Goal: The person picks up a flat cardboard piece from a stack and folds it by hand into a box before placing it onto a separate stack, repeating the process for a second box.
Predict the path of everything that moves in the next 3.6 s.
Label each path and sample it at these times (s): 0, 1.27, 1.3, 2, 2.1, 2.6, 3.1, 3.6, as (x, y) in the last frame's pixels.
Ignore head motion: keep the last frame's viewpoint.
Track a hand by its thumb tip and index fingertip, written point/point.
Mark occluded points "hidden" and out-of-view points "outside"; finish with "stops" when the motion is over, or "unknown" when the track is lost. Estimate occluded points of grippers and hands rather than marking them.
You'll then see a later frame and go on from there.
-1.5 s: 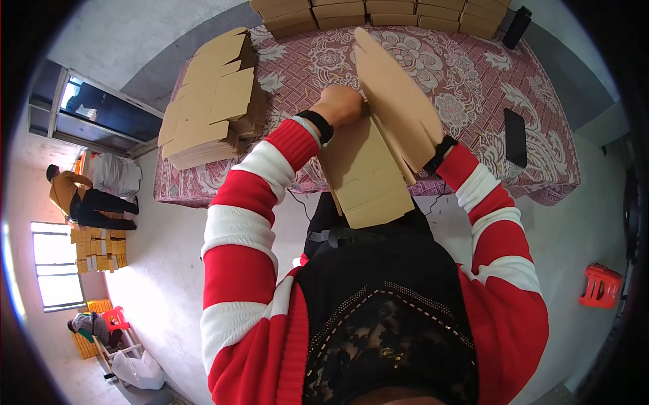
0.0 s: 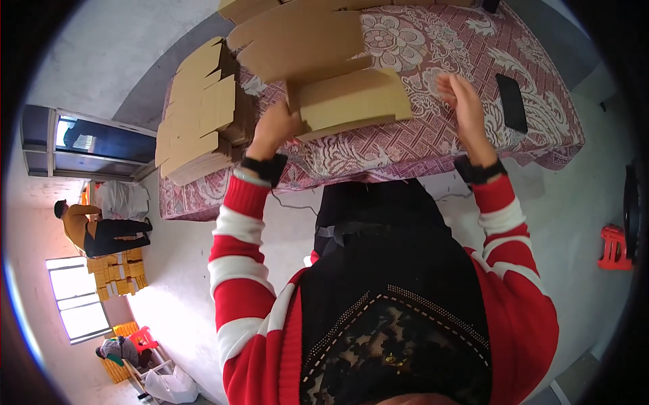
brown cardboard box with open lid: (322, 79) (345, 123) (345, 124) (345, 128) (348, 130) (340, 147) (346, 154) (346, 157)
left hand: (299, 112)/(293, 111) (323, 180)/(316, 158) (322, 184)/(315, 162) (315, 109)/(321, 95) (320, 109)/(327, 99) (318, 129)/(326, 117) (316, 125)/(328, 126) (317, 124)/(329, 129)
right hand: (451, 79)/(438, 75) (388, 109)/(403, 72) (388, 109)/(402, 71) (388, 112)/(389, 81) (389, 115)/(385, 88) (379, 117)/(375, 116) (375, 124)/(379, 125) (373, 123)/(368, 88)

